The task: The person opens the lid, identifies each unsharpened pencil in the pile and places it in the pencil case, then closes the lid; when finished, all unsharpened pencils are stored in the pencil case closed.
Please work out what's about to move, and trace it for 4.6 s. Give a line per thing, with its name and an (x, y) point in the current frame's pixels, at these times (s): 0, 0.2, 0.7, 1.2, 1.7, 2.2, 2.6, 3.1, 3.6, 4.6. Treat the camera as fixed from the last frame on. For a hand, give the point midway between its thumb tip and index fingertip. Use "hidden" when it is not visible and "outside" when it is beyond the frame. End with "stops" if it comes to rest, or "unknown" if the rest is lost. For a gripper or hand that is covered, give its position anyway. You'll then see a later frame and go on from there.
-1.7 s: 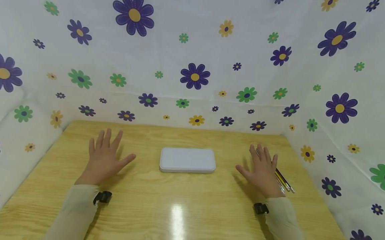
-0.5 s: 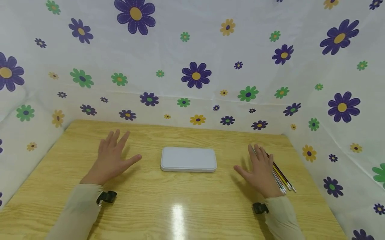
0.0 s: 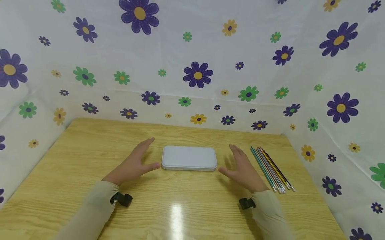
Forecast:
left hand: (159, 149) (164, 151) (171, 155) (171, 158) (172, 160) (172, 160) (173, 161) (173, 162) (174, 162) (172, 157)
right hand: (225, 155) (216, 156) (208, 162) (208, 165) (209, 166) (209, 166) (209, 167) (206, 167) (209, 163) (219, 144)

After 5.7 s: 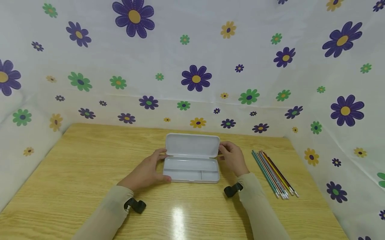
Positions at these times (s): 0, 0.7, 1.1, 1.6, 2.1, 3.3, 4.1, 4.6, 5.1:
teal pencil: (264, 174) (264, 174) (264, 174) (263, 174) (261, 175) (251, 175) (247, 169) (230, 163) (209, 158)
right hand: (219, 145) (250, 165) (265, 177) (264, 178) (262, 180) (260, 184) (258, 176) (244, 169) (224, 162)

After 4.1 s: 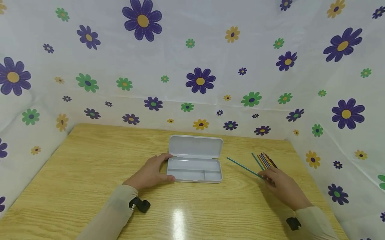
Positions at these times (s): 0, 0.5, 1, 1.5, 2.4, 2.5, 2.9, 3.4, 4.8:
teal pencil: (249, 170) (232, 164) (212, 159) (194, 163) stops
right hand: (260, 177) (246, 170) (227, 163) (210, 164) (206, 165) (206, 165) (209, 166) (244, 170) (261, 176)

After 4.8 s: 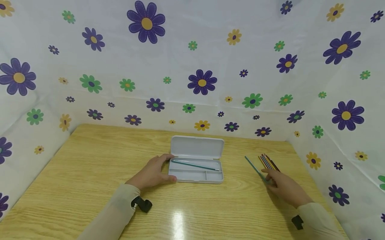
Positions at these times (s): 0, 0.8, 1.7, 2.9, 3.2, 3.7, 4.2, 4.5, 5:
teal pencil: (260, 175) (250, 175) (249, 175) (248, 173) (247, 166) (232, 163) (214, 160) (204, 160) (195, 165)
right hand: (262, 177) (255, 179) (258, 183) (256, 179) (257, 172) (244, 167) (229, 164) (218, 163) (206, 165)

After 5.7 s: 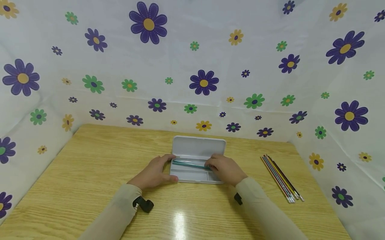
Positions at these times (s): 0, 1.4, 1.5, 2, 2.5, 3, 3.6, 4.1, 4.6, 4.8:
yellow pencil: (274, 179) (274, 179) (274, 179) (274, 179) (274, 179) (271, 179) (257, 176) (257, 174) (256, 174) (254, 175)
right hand: (208, 166) (225, 168) (234, 169) (269, 178) (271, 182) (271, 182) (265, 181) (267, 182) stops

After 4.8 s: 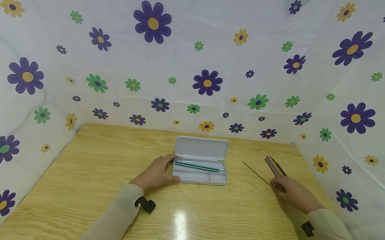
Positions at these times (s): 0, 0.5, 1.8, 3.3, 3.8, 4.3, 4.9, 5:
yellow pencil: (262, 179) (261, 179) (250, 168) (209, 160) (199, 165) (198, 168) stops
right hand: (270, 186) (270, 186) (261, 174) (223, 164) (214, 167) (211, 168) stops

